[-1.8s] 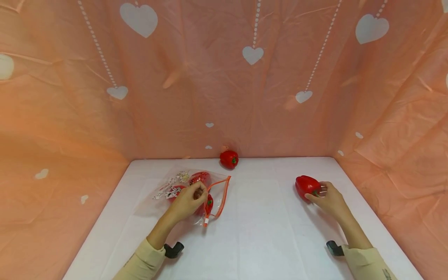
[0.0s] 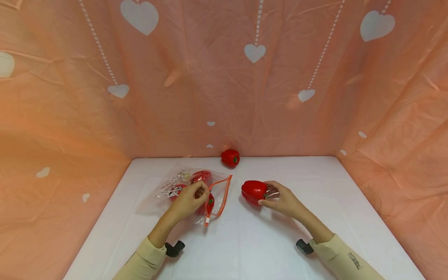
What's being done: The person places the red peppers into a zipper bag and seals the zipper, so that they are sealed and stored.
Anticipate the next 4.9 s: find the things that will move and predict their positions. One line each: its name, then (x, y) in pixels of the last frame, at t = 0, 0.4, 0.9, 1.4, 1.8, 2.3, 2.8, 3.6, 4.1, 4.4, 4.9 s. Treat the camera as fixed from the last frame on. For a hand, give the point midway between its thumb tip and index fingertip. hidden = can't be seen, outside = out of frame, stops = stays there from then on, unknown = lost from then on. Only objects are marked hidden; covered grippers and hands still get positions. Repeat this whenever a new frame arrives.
red bell pepper: (254, 192) (242, 199) (229, 205) (225, 206) (224, 204) (222, 203) (220, 202) (216, 200) (215, 200) stops
right hand: (258, 194) (247, 200) (234, 206) (229, 207) (228, 206) (228, 205) (227, 201) (221, 200) (219, 201) (217, 201) (213, 202)

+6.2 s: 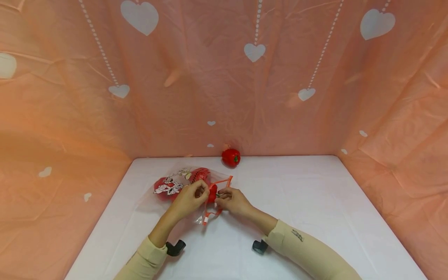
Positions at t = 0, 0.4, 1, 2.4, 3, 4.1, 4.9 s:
red bell pepper: (231, 157) (231, 157) (231, 157) (231, 157) (230, 157) (234, 162) (241, 176)
right hand: (214, 198) (221, 196) (234, 178) (234, 160) (232, 159) (236, 163) (244, 178)

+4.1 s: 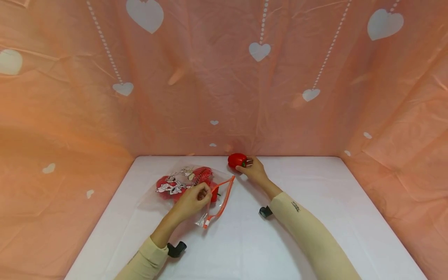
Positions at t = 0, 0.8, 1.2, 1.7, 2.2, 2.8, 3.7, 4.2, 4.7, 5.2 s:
red bell pepper: (237, 162) (244, 176) (241, 189) (232, 201) (227, 206) (225, 206) (222, 199) (220, 194) (216, 193) (212, 193)
right hand: (239, 163) (247, 179) (244, 193) (237, 206) (232, 211) (229, 212) (224, 204) (221, 199) (218, 196) (213, 199)

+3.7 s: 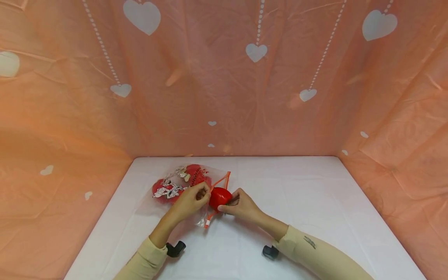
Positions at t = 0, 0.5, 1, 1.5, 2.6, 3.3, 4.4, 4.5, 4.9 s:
red bell pepper: (221, 199) (218, 194) (214, 193) (210, 193) (205, 192) stops
left hand: (207, 196) (208, 197) (208, 196) (208, 196) (204, 202) (198, 217) (198, 236) stops
right hand: (223, 205) (219, 199) (217, 196) (211, 199) (219, 204) (214, 223) (208, 228) (207, 228) (203, 227)

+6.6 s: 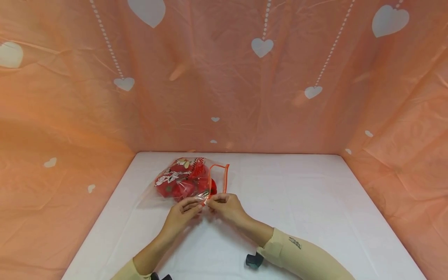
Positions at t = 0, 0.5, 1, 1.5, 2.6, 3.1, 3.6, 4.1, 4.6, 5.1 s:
left hand: (198, 204) (200, 201) (199, 201) (199, 200) (202, 197) (202, 206) (200, 212) (197, 213) stops
right hand: (204, 203) (204, 202) (202, 203) (203, 199) (208, 191) (212, 196) (213, 197) (214, 195) (216, 192) (217, 189)

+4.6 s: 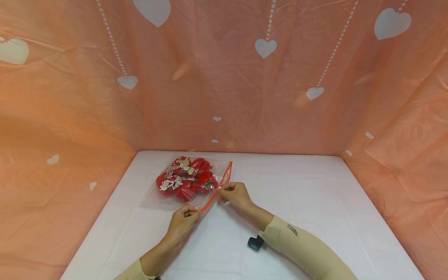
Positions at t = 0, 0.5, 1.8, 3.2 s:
right hand: (217, 192) (218, 189) (224, 175) (227, 165)

